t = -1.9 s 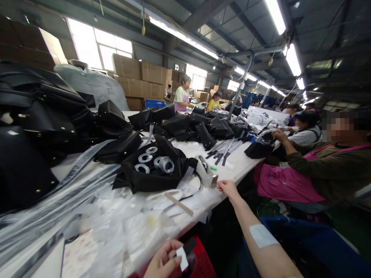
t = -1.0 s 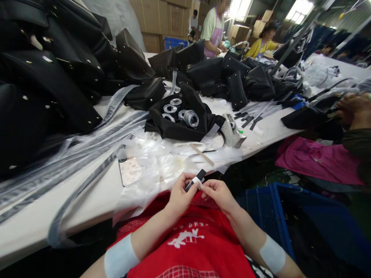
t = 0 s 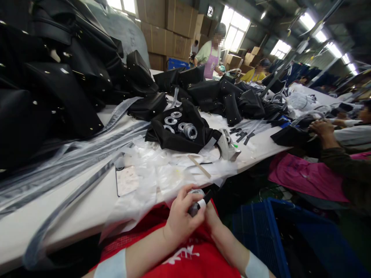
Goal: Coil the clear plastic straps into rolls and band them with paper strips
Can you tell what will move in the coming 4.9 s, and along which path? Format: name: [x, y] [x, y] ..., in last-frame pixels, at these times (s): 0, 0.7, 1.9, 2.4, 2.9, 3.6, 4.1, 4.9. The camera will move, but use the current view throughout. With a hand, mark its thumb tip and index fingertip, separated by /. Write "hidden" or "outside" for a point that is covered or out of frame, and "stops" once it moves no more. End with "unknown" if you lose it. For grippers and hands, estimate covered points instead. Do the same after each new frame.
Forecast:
black strap in clear plastic sleeve: [198, 201] [184, 207] hidden hidden hidden hidden hidden hidden
black strap in clear plastic sleeve: [72, 198] [72, 198] [89, 212] [182, 224] [263, 235] [226, 221] [209, 214] [205, 194]
white paper strip: [202, 204] [190, 203] hidden hidden hidden hidden hidden hidden
left hand: [201, 205]/[203, 199] [188, 187]/[183, 183] [55, 241]/[62, 236] unknown

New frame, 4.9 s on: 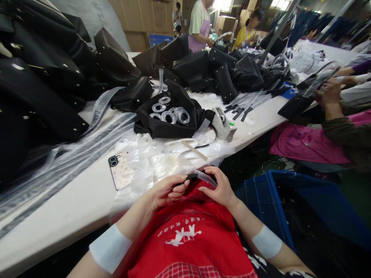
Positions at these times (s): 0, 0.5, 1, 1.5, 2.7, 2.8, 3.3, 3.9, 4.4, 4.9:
black strap in clear plastic sleeve: [200, 177] [196, 175] [196, 175] [194, 166] [196, 182] [195, 190] [210, 176] [207, 176] [197, 158] [197, 168]
left hand: [187, 179]/[187, 185] [186, 178]/[185, 184] [185, 177]/[184, 185] [184, 164]/[183, 170] [192, 150]/[198, 156] [194, 152]/[197, 157] [204, 163]/[217, 179] [201, 160]/[212, 182] [208, 167]/[201, 165] [193, 151]/[199, 169]
right hand: [201, 189]/[205, 173] [209, 186]/[212, 188] [238, 171]/[243, 180] [208, 180]/[204, 180] [199, 205]/[194, 212] [199, 217]/[194, 228] [205, 190]/[201, 190] [213, 182]/[210, 171] [221, 200]/[215, 212] [222, 177]/[217, 178]

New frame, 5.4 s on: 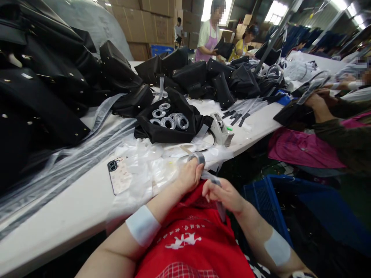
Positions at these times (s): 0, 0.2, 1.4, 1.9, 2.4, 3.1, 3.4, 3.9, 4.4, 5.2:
black strap in clear plastic sleeve: [200, 162] [210, 173] [192, 176] [203, 220] [194, 218] [189, 213] [189, 213] [190, 210] [189, 208] [190, 213]
left hand: [203, 162]/[202, 167] [209, 176]/[201, 182] [190, 164]/[191, 165] [201, 202]/[202, 189] [197, 203]/[200, 210] [193, 197]/[195, 203] [192, 196]/[195, 201] [193, 195]/[196, 200] stops
right hand: [207, 184]/[203, 196] [215, 170]/[216, 182] [191, 185]/[191, 177] [205, 213]/[205, 211] [196, 202]/[196, 205] [195, 154]/[194, 154] [193, 155]/[193, 156] [193, 156]/[193, 157] [196, 154]/[195, 153] [202, 143]/[203, 143]

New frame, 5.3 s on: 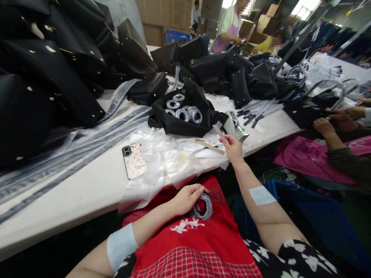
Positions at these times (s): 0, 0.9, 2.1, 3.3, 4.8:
black strap in clear plastic sleeve: [203, 206] [202, 208] [206, 210] [206, 188] hidden
white paper strip: [219, 131] [210, 199] [209, 190] [209, 183] hidden
left hand: [206, 188]/[209, 195] [203, 189]/[209, 196] [209, 193]/[206, 197] [213, 181]/[211, 182] unknown
right hand: [222, 137]/[221, 138] [205, 202]/[208, 199] [213, 187]/[208, 193] [216, 193]/[218, 171] [248, 139]/[248, 143]

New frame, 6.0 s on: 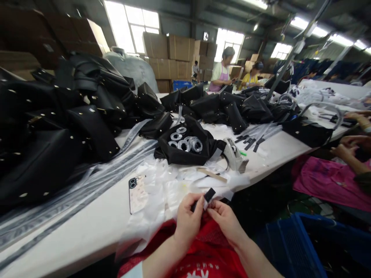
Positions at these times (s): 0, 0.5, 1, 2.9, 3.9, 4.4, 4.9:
black strap in clear plastic sleeve: [203, 201] [197, 195] hidden hidden hidden hidden hidden
black strap in clear plastic sleeve: [78, 202] [78, 202] [39, 233] outside [222, 225] [215, 198] [223, 205]
left hand: [203, 198]/[206, 197] [196, 210]/[198, 201] [114, 182]/[119, 177] outside [206, 233]/[207, 253] [214, 178]/[216, 177] [216, 198]/[217, 211]
right hand: [206, 209]/[204, 210] [201, 209]/[197, 205] [187, 150]/[191, 143] outside/[366, 242] [236, 211]/[242, 219] [215, 214]/[210, 234] [231, 201]/[231, 227]

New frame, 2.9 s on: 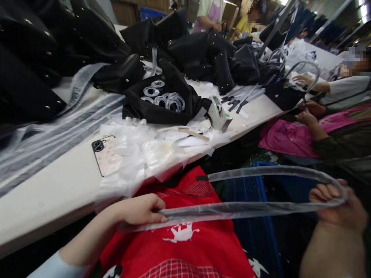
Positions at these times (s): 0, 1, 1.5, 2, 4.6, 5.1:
black strap in clear plastic sleeve: [255, 208] [202, 176] [196, 154] [205, 160] [204, 160] [192, 157]
left hand: [166, 221]/[155, 223] [188, 184]/[188, 199] [197, 135]/[199, 135] [198, 154]/[198, 166] [202, 164]/[200, 178] [188, 138]/[196, 144]
right hand: [337, 193]/[304, 174] [215, 164]/[219, 170] [197, 167]/[191, 184] [213, 155]/[211, 176] unknown

